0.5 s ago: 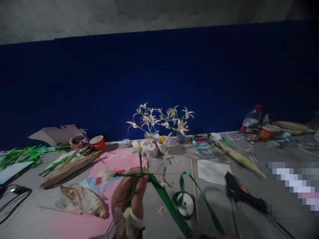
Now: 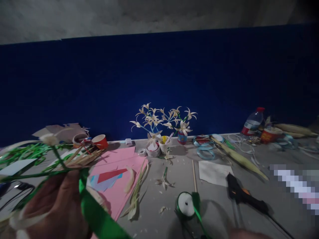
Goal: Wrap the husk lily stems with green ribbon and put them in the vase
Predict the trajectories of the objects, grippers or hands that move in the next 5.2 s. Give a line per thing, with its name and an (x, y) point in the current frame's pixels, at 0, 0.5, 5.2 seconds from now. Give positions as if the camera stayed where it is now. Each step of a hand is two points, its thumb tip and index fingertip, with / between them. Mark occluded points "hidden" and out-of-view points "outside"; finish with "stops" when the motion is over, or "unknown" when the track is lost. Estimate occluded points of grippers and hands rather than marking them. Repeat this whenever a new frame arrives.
husk lily bunch with green-wrapped stems: (144, 185) (148, 194) (164, 194)

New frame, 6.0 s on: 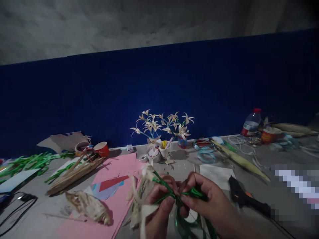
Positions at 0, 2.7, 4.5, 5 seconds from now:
husk lily bunch with green-wrapped stems: (163, 191) (166, 189) (132, 190) (124, 214)
left hand: (173, 192)/(176, 193) (178, 192)/(179, 191) (149, 191)/(152, 196) (142, 222)/(146, 220)

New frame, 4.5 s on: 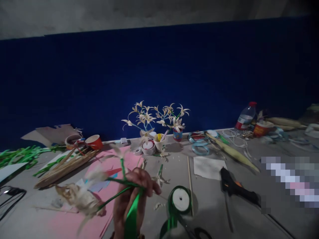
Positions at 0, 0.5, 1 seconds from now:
husk lily bunch with green-wrapped stems: (119, 185) (110, 209) (125, 204)
left hand: (138, 185)/(141, 189) (129, 217)/(134, 214) (138, 206)/(144, 207)

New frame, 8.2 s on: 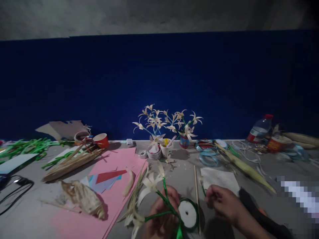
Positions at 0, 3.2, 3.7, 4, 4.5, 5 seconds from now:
husk lily bunch with green-wrapped stems: (162, 204) (174, 197) stops
left hand: (173, 211)/(178, 215) (189, 209)/(191, 209) (192, 208)/(190, 207) (193, 209)/(191, 209) (190, 207)/(190, 207) (189, 206)/(187, 206)
right hand: (205, 198)/(210, 202) (190, 209)/(196, 214) (192, 208)/(197, 214) stops

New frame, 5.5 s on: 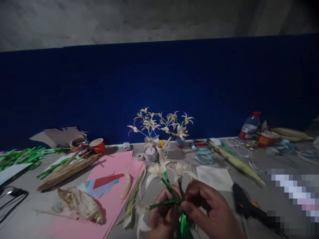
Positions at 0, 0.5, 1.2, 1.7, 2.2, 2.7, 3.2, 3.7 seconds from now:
husk lily bunch with green-wrapped stems: (167, 193) (166, 192) (164, 183) (164, 184) (164, 187) (164, 191) (166, 192) (165, 194)
small single husk lily: (180, 177) (180, 176) (174, 171) (173, 170) (171, 171) (174, 174) stops
left hand: (181, 203)/(181, 203) (177, 202)/(180, 201) (175, 191)/(176, 190) (174, 192)/(176, 191) (173, 194)/(174, 194) (174, 198)/(175, 199) (175, 200)/(177, 198) (173, 202)/(175, 194)
right hand: (182, 201)/(187, 206) (181, 200)/(186, 205) (176, 189)/(179, 193) (178, 192)/(181, 198) (180, 219)/(186, 214) (193, 207)/(194, 210) (187, 203)/(186, 207) (184, 204)/(184, 210)

